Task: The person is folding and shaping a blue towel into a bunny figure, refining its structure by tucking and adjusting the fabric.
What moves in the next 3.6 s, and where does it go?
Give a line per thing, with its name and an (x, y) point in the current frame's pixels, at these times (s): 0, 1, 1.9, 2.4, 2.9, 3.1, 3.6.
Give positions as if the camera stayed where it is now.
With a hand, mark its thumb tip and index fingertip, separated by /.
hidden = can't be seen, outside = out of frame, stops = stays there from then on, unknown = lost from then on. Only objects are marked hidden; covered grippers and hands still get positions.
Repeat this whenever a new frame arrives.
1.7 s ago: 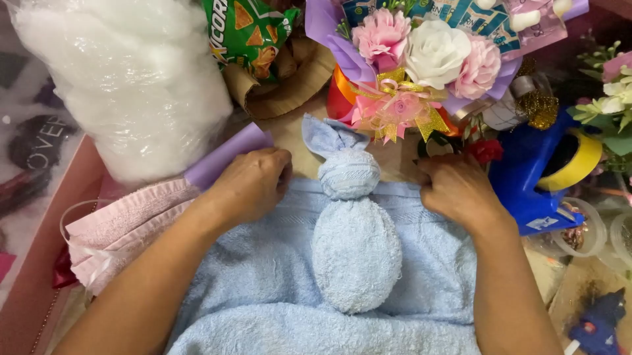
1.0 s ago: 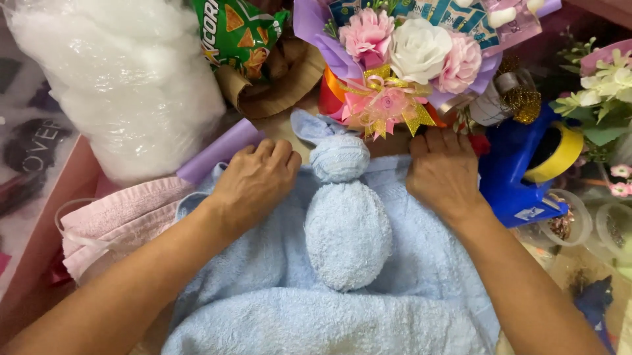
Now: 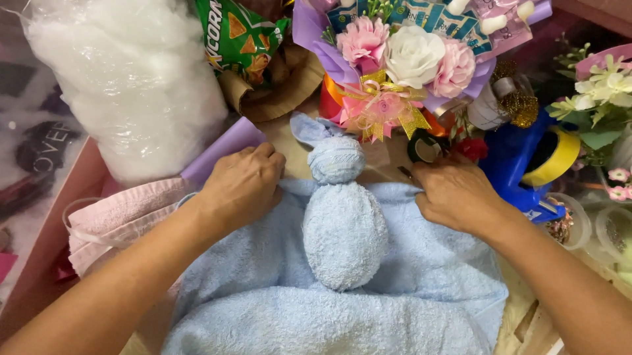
blue towel bunny: (342, 209) (342, 209) (342, 209) (341, 214) (354, 227) (353, 231) (357, 225)
left hand: (274, 190)/(270, 175) (208, 186)/(214, 178) (297, 196)/(288, 178) (310, 191)/(308, 177) (319, 205)/(319, 200) (316, 204)/(317, 183) (303, 216)/(296, 195)
right hand: (424, 196)/(429, 192) (485, 196)/(477, 197) (400, 201)/(396, 187) (350, 216)/(354, 177) (368, 230)/(371, 190) (365, 234)/(368, 195) (377, 218)/(383, 204)

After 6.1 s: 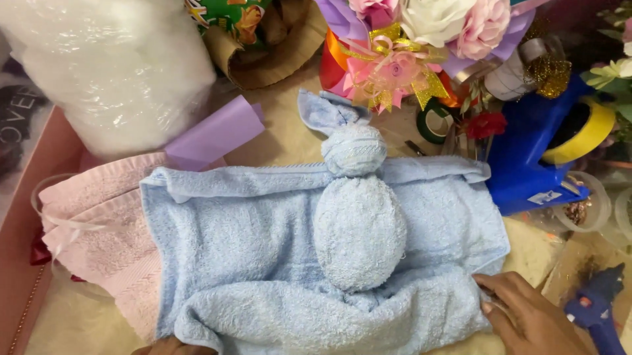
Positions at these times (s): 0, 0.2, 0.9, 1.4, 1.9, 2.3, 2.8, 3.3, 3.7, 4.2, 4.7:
right hand: (484, 305)/(474, 278) (475, 322)/(468, 303) (505, 313)/(499, 310) (493, 304)/(479, 285) (516, 331)/(502, 323) (477, 331)/(478, 297) (499, 331)/(498, 318) (493, 347)/(466, 305) outside/(541, 316) (489, 326)/(463, 308) (549, 304)/(539, 296)

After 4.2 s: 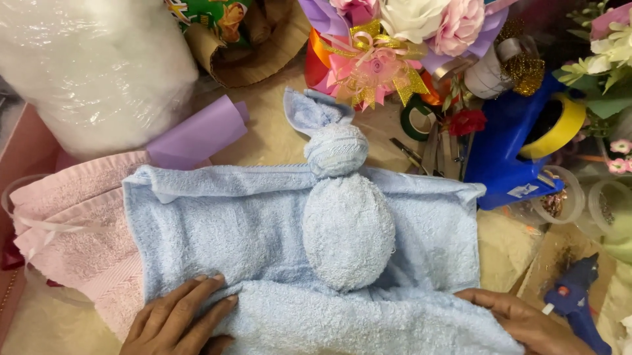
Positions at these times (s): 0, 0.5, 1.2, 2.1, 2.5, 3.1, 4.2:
left hand: (232, 330)/(232, 295) (233, 332)/(231, 296) (225, 330)/(223, 299) (199, 176)/(186, 173) (204, 189)/(193, 175) (188, 208)/(190, 198) (224, 241)/(216, 217)
right hand: (473, 315)/(448, 299) (529, 292)/(520, 285) (469, 223)/(490, 185) (453, 185)/(456, 170) (454, 184)/(458, 174) (455, 195)/(458, 192) (446, 193)/(462, 191)

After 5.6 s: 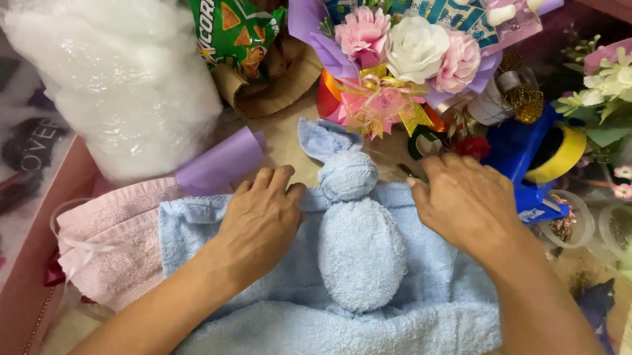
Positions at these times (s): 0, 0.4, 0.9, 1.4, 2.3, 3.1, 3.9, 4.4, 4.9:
blue towel bunny: (358, 227) (358, 227) (355, 227) (356, 228) (356, 233) (365, 239) (359, 239) (356, 237) (357, 234)
left hand: (295, 211)/(291, 199) (299, 211)/(304, 195) (299, 207)/(304, 194) (297, 209)/(302, 195) (337, 240)/(310, 222) (344, 309)/(361, 211) (345, 292)/(348, 220) (343, 274)/(333, 219) (349, 269)/(329, 218)
right hand: (413, 182)/(432, 177) (380, 169)/(372, 161) (343, 188)/(354, 152) (342, 188)/(351, 155) (339, 201)/(346, 156) (368, 254)/(393, 205) (366, 240)/(385, 195) (356, 211)/(368, 173) (356, 206)/(366, 169)

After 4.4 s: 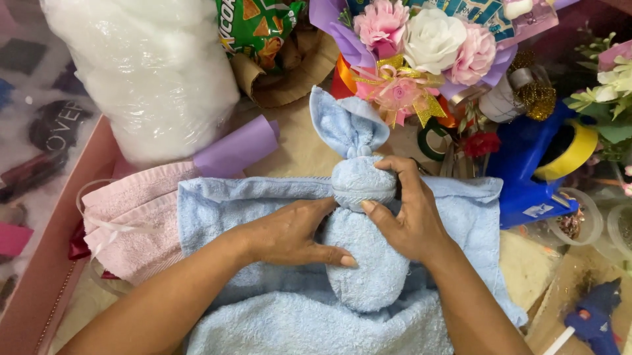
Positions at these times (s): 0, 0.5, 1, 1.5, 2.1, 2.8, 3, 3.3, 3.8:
left hand: (353, 262)/(343, 210) (359, 256)/(340, 209) (352, 255)/(327, 216) outside/(316, 351) outside outside outside outside (281, 308)/(293, 315)
right hand: (366, 202)/(379, 166) (367, 197)/(377, 162) (370, 191)/(378, 159) (370, 191)/(375, 160) (420, 348)/(414, 323) (454, 335)/(453, 338) outside/(444, 342) outside/(449, 350) (452, 312)/(471, 333)

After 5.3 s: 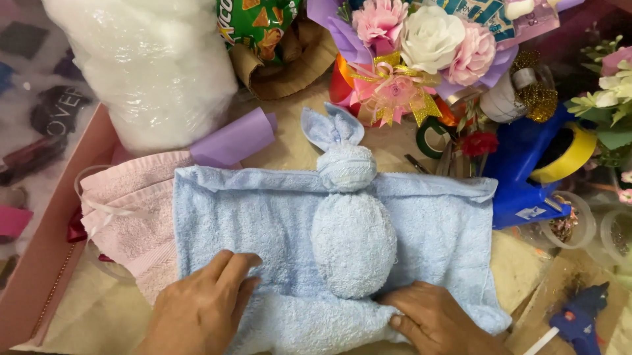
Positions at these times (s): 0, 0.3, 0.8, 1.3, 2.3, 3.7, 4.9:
left hand: (261, 285)/(257, 268) (322, 326)/(327, 311) (312, 324)/(286, 311) (273, 310)/(279, 285) (354, 319)/(346, 304) (355, 316)/(344, 307) (265, 181)/(265, 183)
right hand: (389, 319)/(378, 311) (385, 314)/(397, 322) (383, 304)/(394, 308) (384, 299)/(393, 304) (469, 336)/(464, 304) (475, 227)/(477, 210) (359, 240)/(372, 208)

